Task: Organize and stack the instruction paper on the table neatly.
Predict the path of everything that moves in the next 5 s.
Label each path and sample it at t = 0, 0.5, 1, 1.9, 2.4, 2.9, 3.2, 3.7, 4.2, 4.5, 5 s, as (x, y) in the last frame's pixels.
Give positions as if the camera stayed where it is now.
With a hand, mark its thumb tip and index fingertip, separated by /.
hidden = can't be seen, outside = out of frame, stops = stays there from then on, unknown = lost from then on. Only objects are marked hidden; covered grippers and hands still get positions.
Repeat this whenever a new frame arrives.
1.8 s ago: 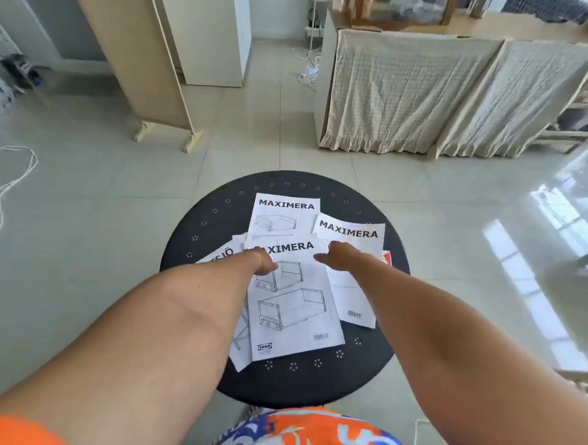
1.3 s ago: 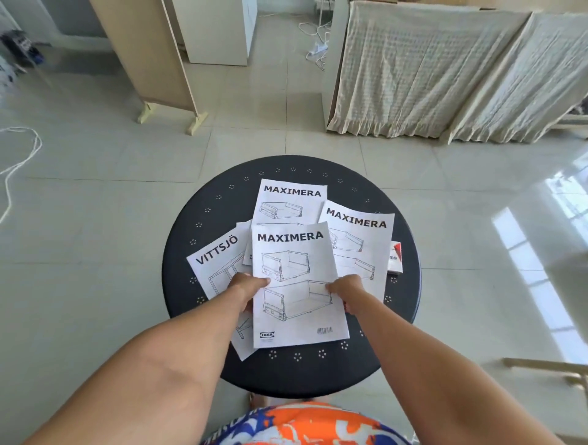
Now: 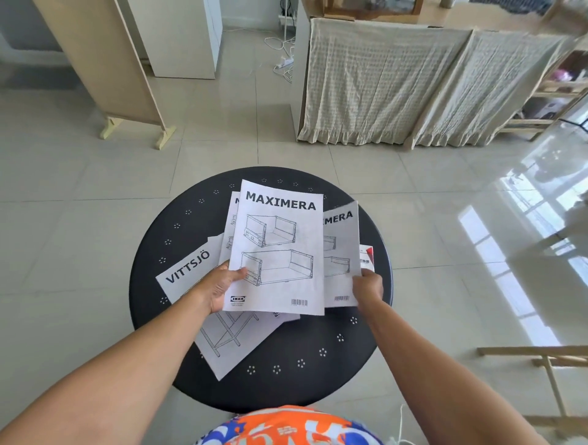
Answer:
MAXIMERA manual with deep drawer drawings: (277, 248) (286, 232) (245, 234) (189, 267) (213, 241) (216, 242) (189, 259) (156, 288) (174, 278) (194, 258) (218, 249)
MAXIMERA instruction manual: (337, 257) (340, 228) hidden hidden hidden hidden hidden hidden hidden hidden hidden
MAXIMERA instruction manual: (230, 229) (230, 229) (230, 229) (236, 227) (240, 207) hidden hidden hidden hidden hidden hidden
VITTSJÖ instruction manual: (228, 317) (228, 317) (228, 317) (228, 317) (228, 317) (228, 317) (228, 317) (224, 301) (233, 284) (243, 250) (259, 237)
left hand: (250, 273)/(251, 264) (259, 257)/(258, 249) (227, 261)/(232, 256) (176, 297)/(180, 291) (198, 267)/(201, 263) (202, 264)/(204, 258) (175, 281)/(176, 275) (143, 314)/(141, 308) (157, 307)/(163, 301) (176, 284)/(180, 279) (195, 256)/(186, 251)
right hand: (360, 283)/(350, 271) (345, 261)/(337, 252) (302, 259)/(286, 250) (290, 254)/(293, 252) (294, 246)/(287, 238) (272, 265)/(249, 254) (252, 261)/(244, 260) (240, 302)/(270, 275) (260, 269)/(252, 265) (258, 257)/(249, 250) (269, 252)/(260, 245)

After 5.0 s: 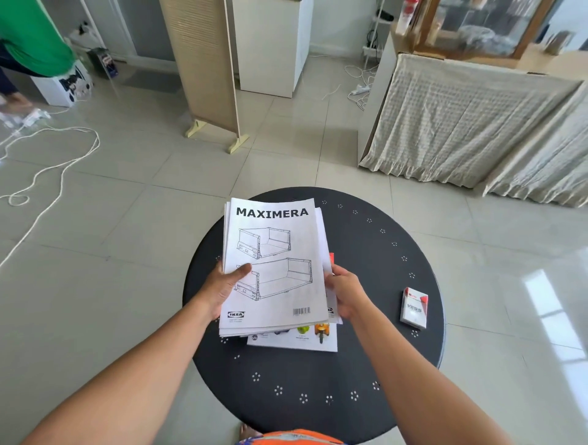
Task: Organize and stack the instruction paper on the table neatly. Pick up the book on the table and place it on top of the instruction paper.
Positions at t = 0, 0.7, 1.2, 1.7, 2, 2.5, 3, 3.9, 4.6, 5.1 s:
MAXIMERA manual with deep drawer drawings: (275, 262) (270, 262) (240, 265) (250, 256) (263, 251) (253, 244) (251, 237) (253, 221) (300, 224) (312, 231)
Thai visual dictionary book: (308, 334) (308, 334) (308, 334) (311, 295) (322, 288) (355, 230) (315, 242) (301, 227) (299, 281) (308, 264)
left hand: (255, 264)/(246, 257) (248, 276)/(251, 271) (220, 280)/(223, 270) (230, 274)/(235, 262) (241, 266)/(247, 255) (235, 256)/(237, 249) (268, 246)/(278, 243) (259, 208)/(282, 217) (276, 277)/(265, 250) (267, 262)/(269, 244)
right hand: (321, 276)/(314, 267) (315, 273)/(307, 270) (300, 306)/(343, 305) (310, 306)/(326, 309) (320, 293)/(322, 293) (385, 231)/(386, 232) (350, 244)/(349, 245) (333, 241)/(338, 228) (328, 296)/(325, 278) (337, 278)/(339, 260)

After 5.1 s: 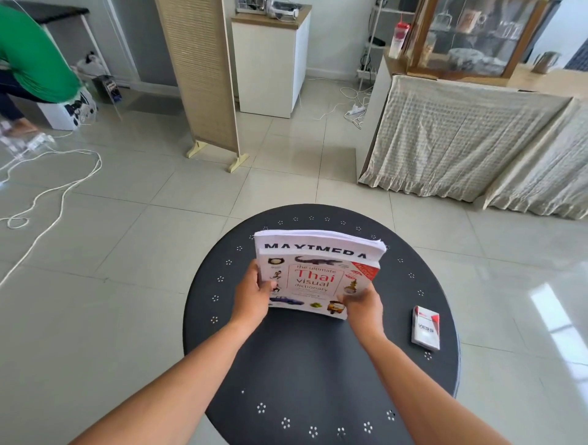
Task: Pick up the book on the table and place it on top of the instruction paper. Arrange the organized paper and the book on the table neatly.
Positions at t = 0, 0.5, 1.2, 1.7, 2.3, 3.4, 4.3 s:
MAXIMERA manual with deep drawer drawings: (317, 250) (318, 259) (318, 258) (296, 240) (288, 256) stops
Thai visual dictionary book: (314, 284) (315, 292) (313, 293) (293, 297) (288, 308) stops
small red and white box: (426, 328) (426, 328) (426, 328) (426, 328) (426, 328) (425, 325) (392, 324)
left hand: (271, 282)/(273, 264) (270, 293)/(271, 282) (263, 299)/(266, 291) (256, 307)/(248, 307) (253, 320)/(246, 322) (312, 345)/(299, 304) (312, 345)/(298, 305)
right hand: (344, 298)/(345, 279) (351, 309)/(343, 295) (355, 313)/(348, 300) (331, 319)/(331, 318) (329, 326)/(332, 325) (407, 338)/(429, 328) (384, 337)/(400, 329)

